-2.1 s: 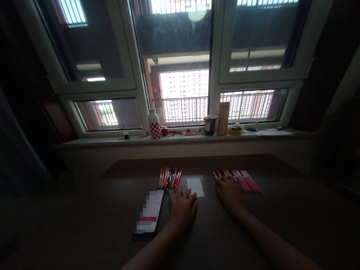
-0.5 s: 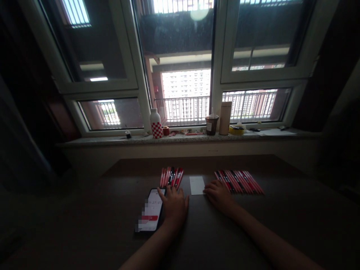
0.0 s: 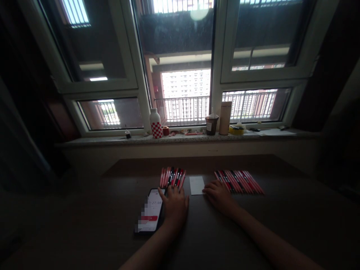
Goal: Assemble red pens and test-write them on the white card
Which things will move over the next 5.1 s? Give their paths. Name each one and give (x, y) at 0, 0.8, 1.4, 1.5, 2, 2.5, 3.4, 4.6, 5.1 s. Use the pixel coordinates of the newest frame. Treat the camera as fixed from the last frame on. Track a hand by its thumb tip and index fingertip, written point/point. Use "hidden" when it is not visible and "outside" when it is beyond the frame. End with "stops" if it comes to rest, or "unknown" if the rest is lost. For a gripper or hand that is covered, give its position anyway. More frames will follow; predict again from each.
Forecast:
red pen (barrel): (183, 179) (183, 181) (184, 183) (183, 184) (196, 185) (198, 192) stops
left hand: (188, 196)/(183, 189) (187, 196)/(187, 191) (184, 195)/(186, 191) (184, 195)/(186, 191) (181, 193)/(187, 187) (187, 194)/(193, 191) stops
right hand: (208, 194)/(202, 192) (208, 193)/(203, 192) (208, 194)/(203, 192) (208, 193)/(203, 192) (210, 190)/(205, 183) (207, 191)/(205, 189) (206, 192)/(204, 191) stops

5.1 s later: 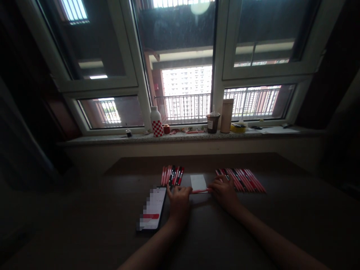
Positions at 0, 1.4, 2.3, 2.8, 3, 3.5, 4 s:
left hand: (186, 194)/(194, 192) (190, 192)/(191, 192) stops

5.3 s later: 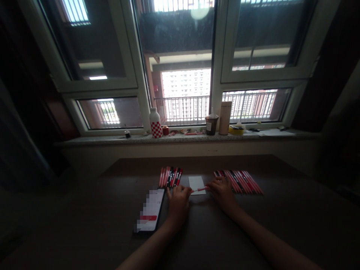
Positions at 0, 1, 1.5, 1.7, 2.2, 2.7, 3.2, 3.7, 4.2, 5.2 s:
thin pen refill: (195, 191) (196, 186) (193, 185) (190, 186) hidden hidden hidden hidden hidden hidden
left hand: (189, 193)/(192, 192) (189, 191)/(191, 191) (189, 192)/(191, 191) (188, 192)/(189, 192) (187, 193)/(187, 191) (189, 193)/(189, 192) (188, 194)/(189, 192) (191, 196)/(191, 191) (196, 201)/(196, 192) (198, 202)/(197, 194)
right hand: (209, 188)/(206, 187) (216, 186)/(209, 182) (210, 188)/(206, 186) (208, 192)/(205, 190) (206, 191)/(201, 188) (206, 190)/(201, 187) (206, 190)/(201, 187) stops

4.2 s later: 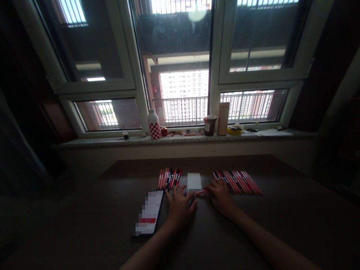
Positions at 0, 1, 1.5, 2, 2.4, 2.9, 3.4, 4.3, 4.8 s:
left hand: (196, 202)/(195, 194) (197, 204)/(196, 195) (196, 202)/(196, 195) (196, 202)/(196, 195) (196, 202)/(196, 195) (197, 202)/(196, 196) (195, 199)/(193, 199) (188, 192)/(190, 190) (192, 197)/(192, 197)
right hand: (210, 190)/(204, 190) (208, 189)/(204, 189) (212, 189)/(207, 189) (215, 189)/(209, 188) (217, 189)/(210, 187) (217, 189)/(211, 187) (212, 193)/(206, 193) (210, 192)/(204, 190) (211, 192)/(205, 189)

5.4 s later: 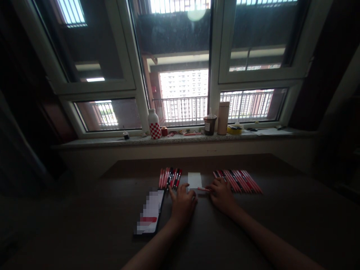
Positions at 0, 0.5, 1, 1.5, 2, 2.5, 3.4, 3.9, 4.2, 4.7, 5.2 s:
red pen (barrel): (204, 189) (204, 192) (205, 194) (205, 193) (205, 193) (205, 191) (207, 187) (207, 195) stops

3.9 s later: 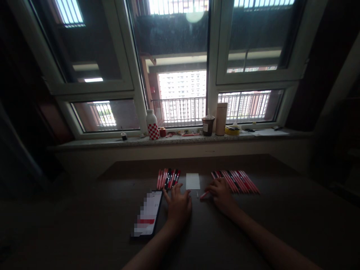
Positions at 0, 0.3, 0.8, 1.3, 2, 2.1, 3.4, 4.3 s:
left hand: (189, 197)/(191, 192) (191, 198)/(191, 195) (192, 199)/(192, 196) (193, 198)/(196, 195) (194, 200)/(194, 198) (195, 200)/(195, 198) (186, 196)/(188, 192) (189, 196)/(193, 196)
right hand: (215, 192)/(205, 191) (211, 194)/(203, 196) (212, 193)/(203, 191) (208, 194)/(202, 191) (207, 193)/(201, 190) (207, 194)/(201, 190) (210, 193)/(204, 186) (204, 194)/(199, 189)

